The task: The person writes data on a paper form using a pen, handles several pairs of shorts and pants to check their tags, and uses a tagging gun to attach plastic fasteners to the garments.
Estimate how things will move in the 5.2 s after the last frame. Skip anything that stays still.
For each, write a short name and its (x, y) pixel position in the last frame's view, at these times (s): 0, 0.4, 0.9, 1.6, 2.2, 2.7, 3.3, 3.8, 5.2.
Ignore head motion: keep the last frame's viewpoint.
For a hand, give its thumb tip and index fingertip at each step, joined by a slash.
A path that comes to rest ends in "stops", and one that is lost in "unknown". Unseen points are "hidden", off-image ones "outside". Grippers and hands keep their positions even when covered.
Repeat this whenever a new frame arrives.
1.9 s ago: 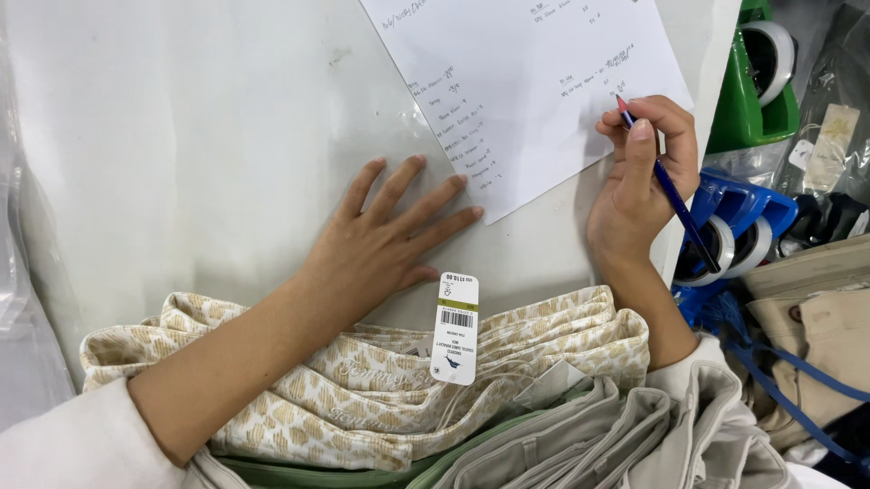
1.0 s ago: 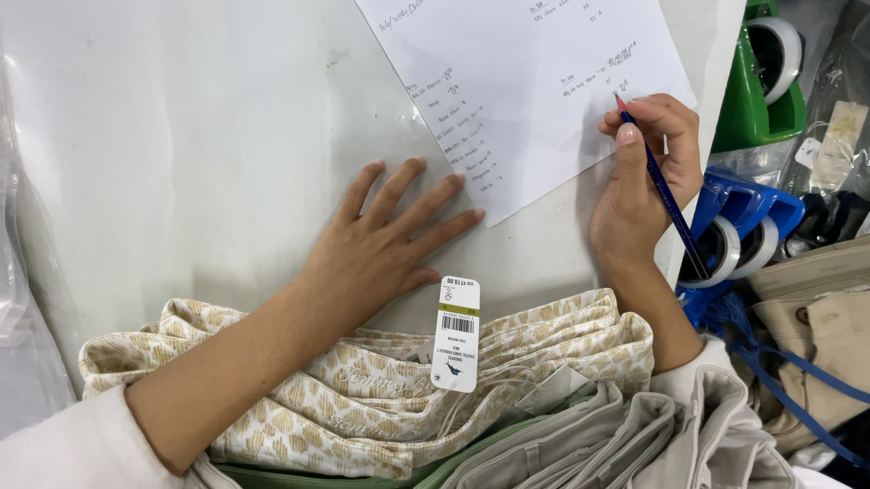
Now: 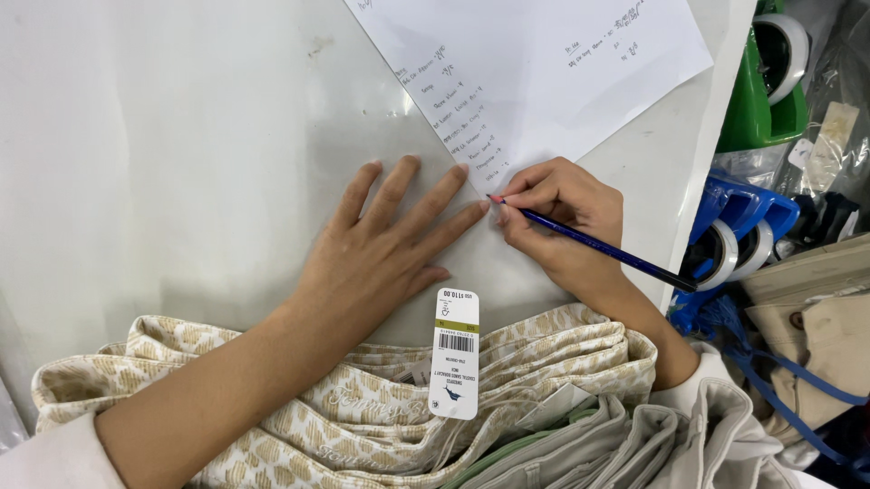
blue pen with pink tip: (591, 242) (588, 242) (587, 242) (591, 241) (593, 240) (597, 246) (606, 239) (609, 236) (625, 239)
left hand: (445, 282)/(481, 208) (445, 283)/(477, 204) (445, 284)/(469, 193) (442, 285)/(471, 195) (443, 284)/(472, 194) (442, 284)/(474, 195) (446, 286)/(472, 191) (450, 283)/(482, 201) (451, 286)/(484, 202)
right hand: (499, 214)/(514, 222) (496, 217)/(511, 223) (497, 216)/(509, 224) (501, 215)/(511, 221) (503, 213)/(518, 224) (507, 214)/(526, 228) (511, 206)/(530, 214) (516, 207)/(529, 205) (549, 191)/(573, 185)

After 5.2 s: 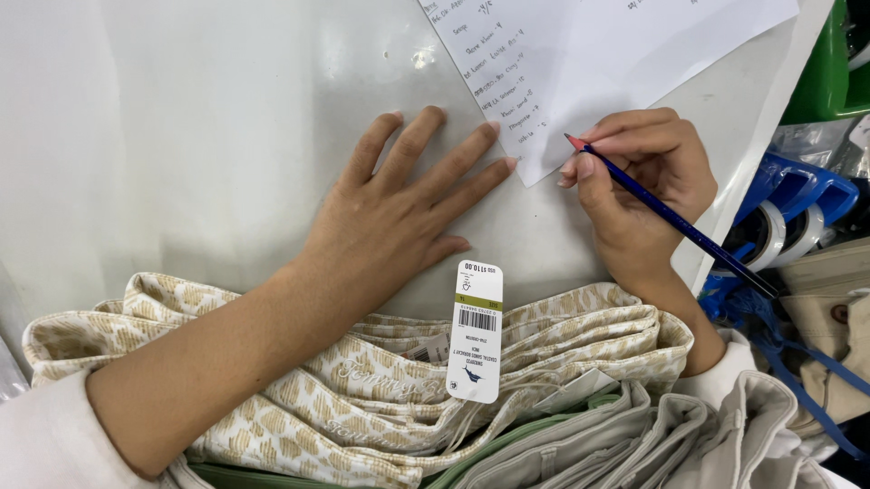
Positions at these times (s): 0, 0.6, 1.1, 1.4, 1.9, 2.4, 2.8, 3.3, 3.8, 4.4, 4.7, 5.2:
blue pen with pink tip: (672, 216) (655, 212) (646, 209) (648, 209) (653, 208) (655, 209) (660, 208) (657, 211) (659, 208) (662, 203) stops
right hand: (588, 156)/(616, 150) (539, 169)/(558, 181) (535, 167)/(550, 181) (538, 170)/(555, 184) (541, 167)/(556, 183) (544, 166)/(560, 183) (547, 164)/(566, 182) (549, 161)/(564, 175) (553, 158)/(565, 170) (555, 157)/(574, 176) (558, 154)/(575, 169) (557, 150)/(572, 164)

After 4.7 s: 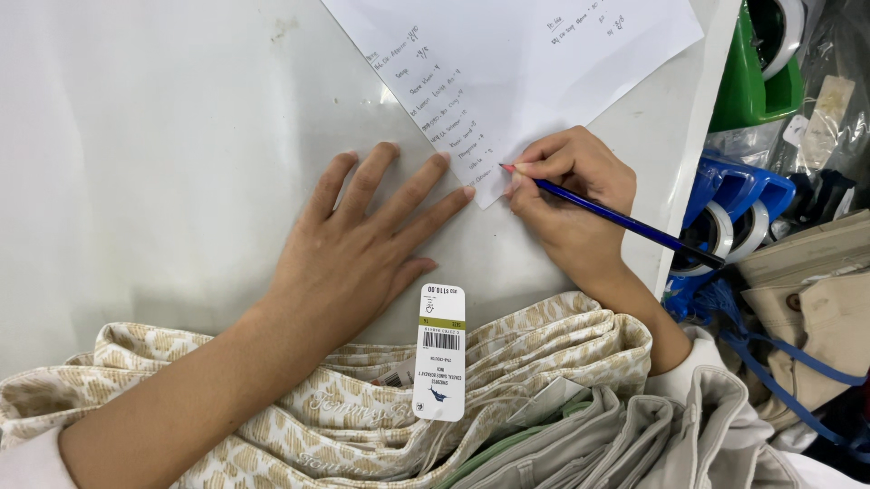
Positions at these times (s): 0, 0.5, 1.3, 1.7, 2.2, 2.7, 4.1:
blue pen with pink tip: (612, 215) (608, 212) (643, 183) (741, 231) (682, 123) (717, 66) hidden
white paper with handwritten notes: (507, 35) (507, 35) (507, 35) outside outside outside outside
left hand: (435, 271)/(468, 195) (433, 270)/(467, 195) (434, 273)/(461, 198) outside outside outside outside
right hand: (508, 177)/(524, 190) (506, 175)/(520, 186) (578, 127)/(576, 123) (736, 141)/(681, 122) (653, 139)/(757, 94) (711, 98)/(727, 94) unknown

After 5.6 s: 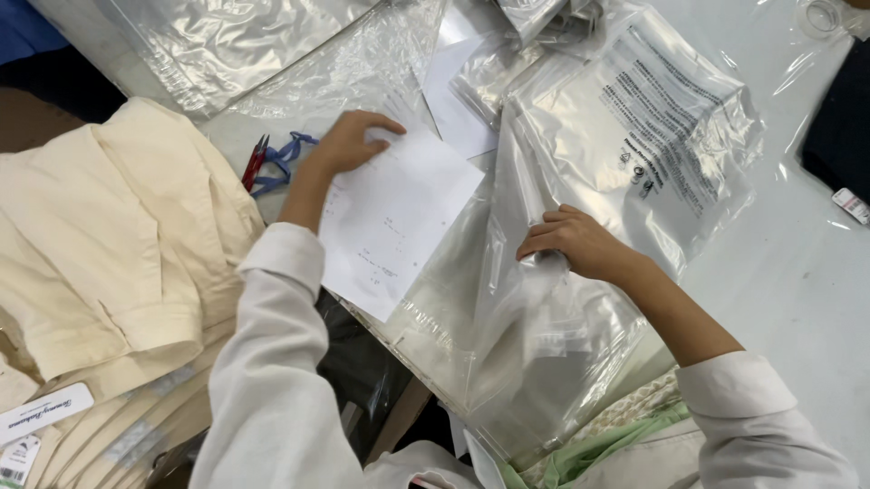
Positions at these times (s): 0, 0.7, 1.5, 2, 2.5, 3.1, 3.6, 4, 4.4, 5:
white paper with handwritten notes: (391, 220) (393, 199) (419, 195) stops
stack of clear plastic bags: (585, 231) (576, 243) (617, 297) stops
left hand: (389, 153)/(408, 138) (405, 240)/(417, 193) (424, 320)/(398, 309) (654, 453)/(657, 420) outside outside outside outside outside outside
right hand: (535, 261)/(526, 268) (483, 245)/(463, 253) (422, 203)/(405, 172) outside outside outside outside outside outside outside

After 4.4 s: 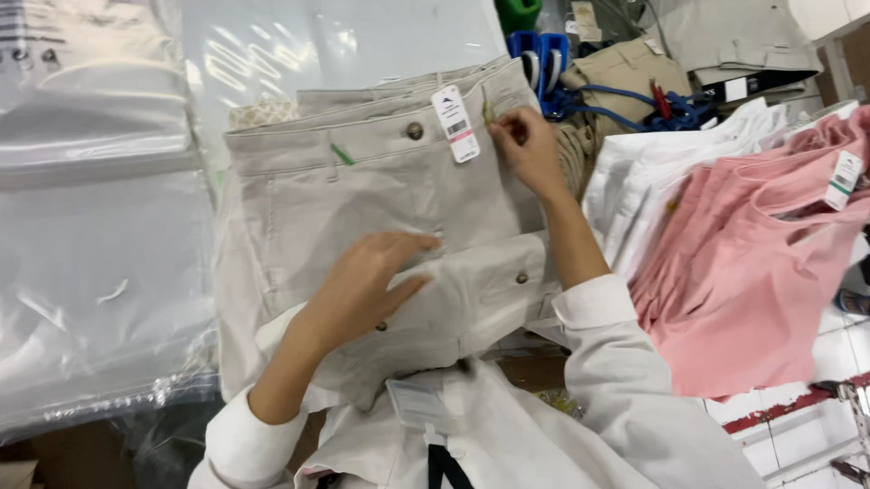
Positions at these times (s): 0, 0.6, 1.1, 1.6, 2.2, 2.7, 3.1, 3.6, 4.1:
light beige shorts with leaf-print lining: (387, 204) (387, 204) (387, 204) (387, 204) (387, 204) (444, 246) (460, 251) (459, 242) (573, 295)
red thread snips with blue strap: (661, 102) (660, 79) (566, 73) (522, 83) (368, 124) (588, 294) (489, 109) (564, 121) (411, 112)
bunch of yellow and green ribbon markers: (488, 111) (531, 65) (514, 47) (370, 55) (370, 175) hidden hidden hidden (328, 134)
left hand: (433, 286)/(441, 250) (511, 98)/(505, 103) (501, 80)/(498, 83) (360, 77)/(371, 79) (379, 186)/(374, 194) (326, 244)/(348, 216) (451, 268)/(435, 285) (401, 145)/(394, 136) (372, 112)/(363, 118)
right hand: (494, 127)/(502, 122) (657, 83)/(671, 78) (557, 89)/(547, 65) (499, 92)/(499, 71) (356, 142)/(361, 138) (557, 314)/(546, 321) (497, 127)/(455, 98) (540, 133)/(514, 118) (404, 131)/(406, 110)

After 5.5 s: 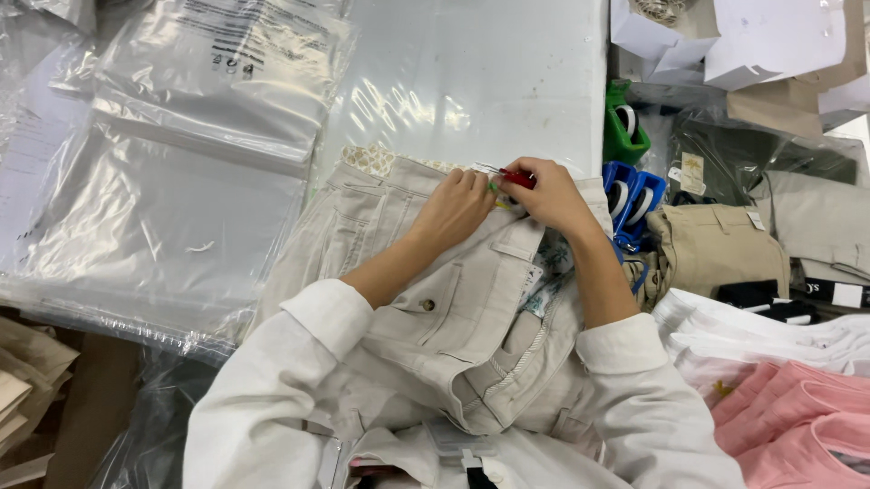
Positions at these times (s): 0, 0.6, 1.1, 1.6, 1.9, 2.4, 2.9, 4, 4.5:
light beige shorts with tan hang tag: (415, 211) (441, 217) (497, 367) stops
red thread snips with blue strap: (514, 177) (498, 182) (599, 444) (525, 190) (469, 196) (457, 198) (490, 209) (603, 251) (435, 201)
bunch of yellow and green ribbon markers: (496, 193) (509, 245) (434, 207) (431, 224) (436, 228) (444, 242) (432, 278) (563, 233) (320, 152)
left hand: (487, 205)/(485, 202) (507, 267)/(493, 276) (428, 238)/(446, 238) (436, 250)/(447, 228) (428, 245)/(431, 241) (435, 243)/(434, 241) (457, 292)/(449, 299) (566, 239)/(564, 238) (333, 140)/(349, 145)
right hand: (500, 192)/(503, 185) (487, 197)/(487, 192) (605, 438)/(564, 458) (495, 199)/(490, 202) (452, 219)/(457, 200) (437, 226)/(449, 208) (473, 221)/(480, 207) (597, 251)/(599, 244) (425, 233)/(437, 216)

